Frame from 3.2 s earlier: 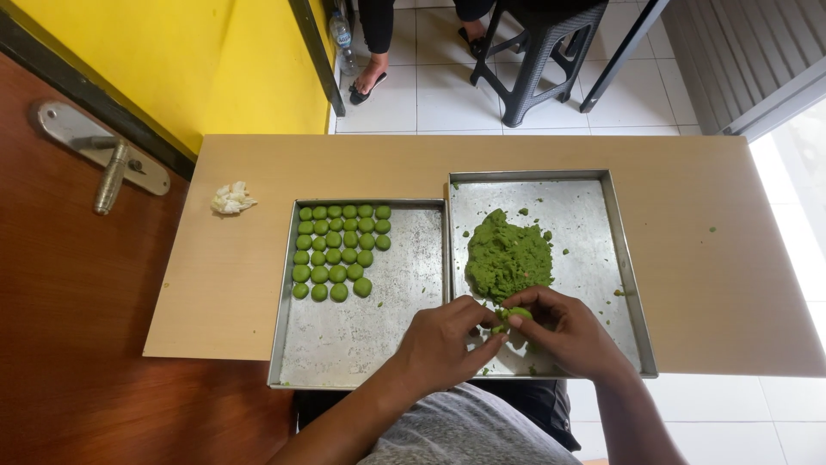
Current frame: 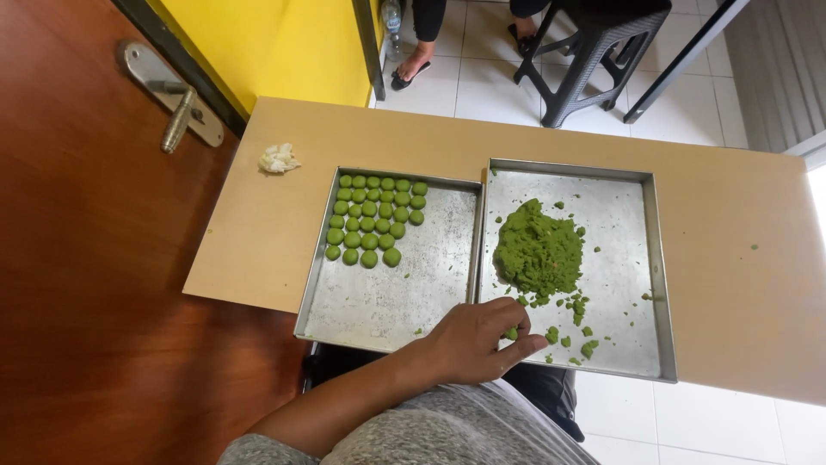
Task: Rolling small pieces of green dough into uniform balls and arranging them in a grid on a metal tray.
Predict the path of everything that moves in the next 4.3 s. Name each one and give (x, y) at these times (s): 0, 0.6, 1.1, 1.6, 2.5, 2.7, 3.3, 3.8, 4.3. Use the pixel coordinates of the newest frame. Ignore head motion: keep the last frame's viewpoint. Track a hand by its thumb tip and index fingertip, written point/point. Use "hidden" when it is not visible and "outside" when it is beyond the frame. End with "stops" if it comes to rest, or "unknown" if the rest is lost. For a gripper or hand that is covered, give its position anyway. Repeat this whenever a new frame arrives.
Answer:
green dough ball: (511, 333) (507, 340) (509, 326) (512, 291) hidden hidden hidden hidden hidden
left hand: (539, 344)/(519, 343) (537, 348)/(514, 350) (532, 329)/(521, 339) (516, 272)/(532, 282) (483, 228)/(554, 235) (465, 307)/(465, 246) (497, 274)/(550, 229) (459, 229)/(533, 225) (435, 215)/(517, 217)
right hand: (813, 328)/(795, 306) (784, 354)/(767, 328) unknown

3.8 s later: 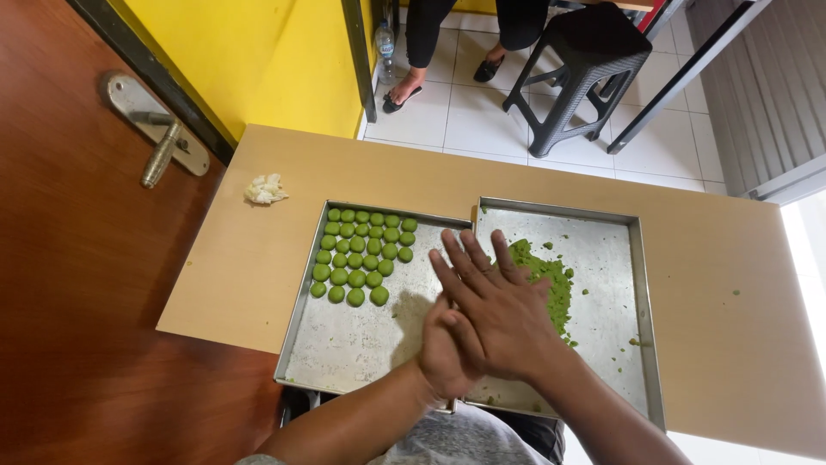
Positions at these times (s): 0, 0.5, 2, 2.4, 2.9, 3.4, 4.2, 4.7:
green dough ball: hidden hidden (457, 304) (459, 308) (463, 311) (467, 311) (484, 316) (526, 314)
left hand: (452, 269)/(527, 267) (429, 255)/(511, 260) (406, 249)/(471, 228) (415, 252)/(479, 234) (415, 249)/(482, 232) (420, 251)/(485, 233) (448, 247)/(517, 239) (506, 302)/(516, 293)
right hand: (441, 314)/(430, 252) (448, 316)/(443, 251) (471, 366)/(473, 305) (462, 366)/(466, 302) (464, 374)/(485, 301) (468, 372)/(493, 299) (494, 333)/(493, 287) (520, 325)/(538, 321)

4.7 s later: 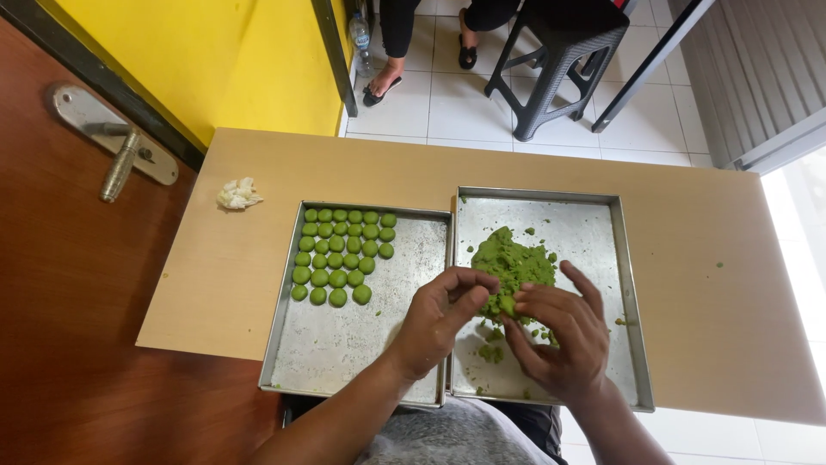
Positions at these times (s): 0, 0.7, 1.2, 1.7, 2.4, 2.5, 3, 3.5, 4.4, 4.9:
green dough ball: (507, 305) (496, 312) (502, 324) (479, 345) (385, 272) (386, 267) (393, 265) (386, 266) stops
left hand: (485, 294)/(496, 284) (495, 318)/(499, 305) (502, 336)/(502, 326) (475, 348)/(476, 340) (377, 279)/(380, 262) (376, 276)/(378, 256) (388, 275)/(393, 257) (383, 276)/(388, 258) (420, 340)/(423, 321) (418, 342)/(420, 330)
right hand: (502, 316)/(519, 311) (502, 323)/(505, 301) (496, 334)/(511, 313) (473, 355)/(477, 331) (486, 354)/(488, 326) (497, 353)/(499, 327) (509, 353)/(509, 334) (516, 344)/(518, 325) (556, 314)/(554, 303) (502, 257)/(499, 247)

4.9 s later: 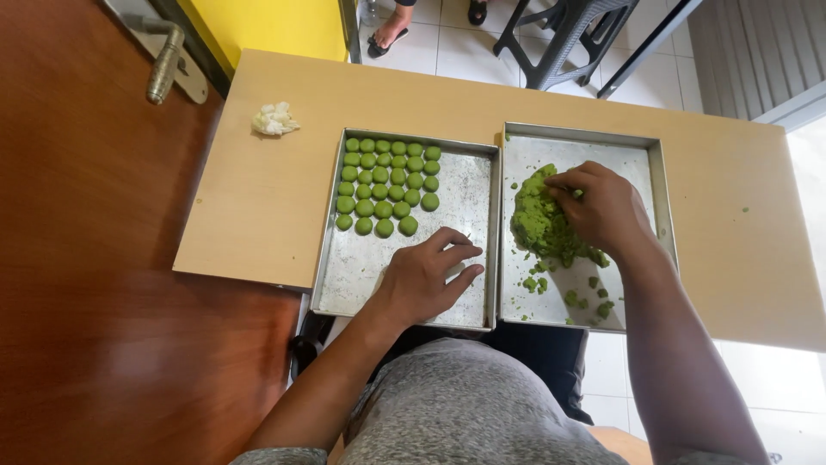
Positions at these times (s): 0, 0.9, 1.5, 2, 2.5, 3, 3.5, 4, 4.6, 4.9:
left hand: (476, 268)/(477, 257) (479, 270)/(480, 261) (482, 273)/(483, 257) (481, 271)/(481, 257) (484, 271)/(484, 256) (490, 271)/(490, 257) (566, 272)/(569, 249) (568, 259)/(569, 249) (561, 268)/(568, 256) (562, 271)/(567, 261)
right hand: (555, 190)/(551, 181) (569, 204)/(572, 196) (602, 219)/(593, 212) (606, 236)/(599, 226) (583, 286)/(573, 269) (597, 277)/(588, 255) (568, 254)/(562, 242) (566, 277)/(561, 246) (569, 276)/(561, 256) (578, 265)/(570, 246)

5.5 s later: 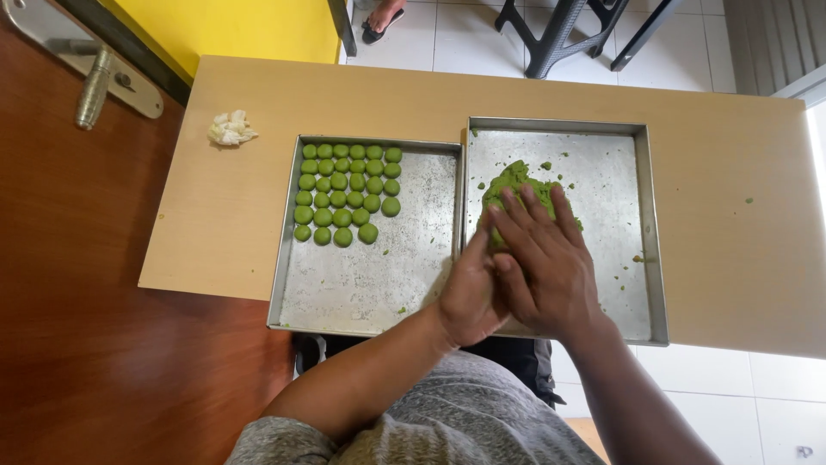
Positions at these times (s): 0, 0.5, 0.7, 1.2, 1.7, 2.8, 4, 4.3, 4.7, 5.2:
left hand: (486, 206)/(560, 213) (471, 219)/(556, 214) (413, 210)/(523, 204) (429, 196)/(506, 172) (432, 201)/(506, 163) (444, 216)/(508, 184) (380, 233)/(414, 178) (432, 214)/(493, 205) (414, 201)/(473, 194) (402, 187)/(470, 171)
right hand: (498, 256)/(490, 205) (503, 274)/(476, 198) (479, 269)/(451, 203) (450, 280)/(429, 221) (432, 301)/(408, 231) (455, 234)/(441, 170) (442, 305)/(425, 228) (467, 304)/(447, 230) (479, 300)/(461, 242) (487, 299)/(483, 235)

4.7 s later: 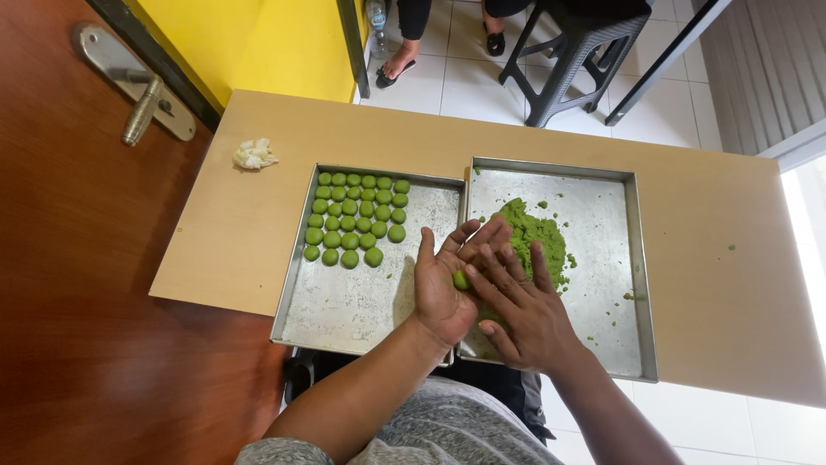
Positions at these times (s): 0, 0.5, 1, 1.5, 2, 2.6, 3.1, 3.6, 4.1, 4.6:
green dough ball: (461, 279) (464, 267) (468, 265) (468, 273) (473, 272) (472, 275) (470, 292) (495, 278) (466, 283) (475, 294)
left hand: (421, 228)/(475, 225) (411, 214)/(473, 203) (408, 210)/(479, 190) (417, 221)/(492, 197) (421, 212)/(494, 186) (419, 215)/(491, 189) (426, 212)/(492, 197) (486, 293)/(477, 266) (454, 277)/(463, 282) (465, 296)/(468, 292)
right hand: (477, 323)/(463, 267) (485, 323)/(483, 262) (494, 320)/(492, 262) (475, 320)/(469, 270) (473, 340)/(469, 274) (492, 319)/(499, 254) (477, 305)/(476, 277) (487, 291)/(500, 272) (459, 295)/(468, 271) (464, 305)/(477, 280)

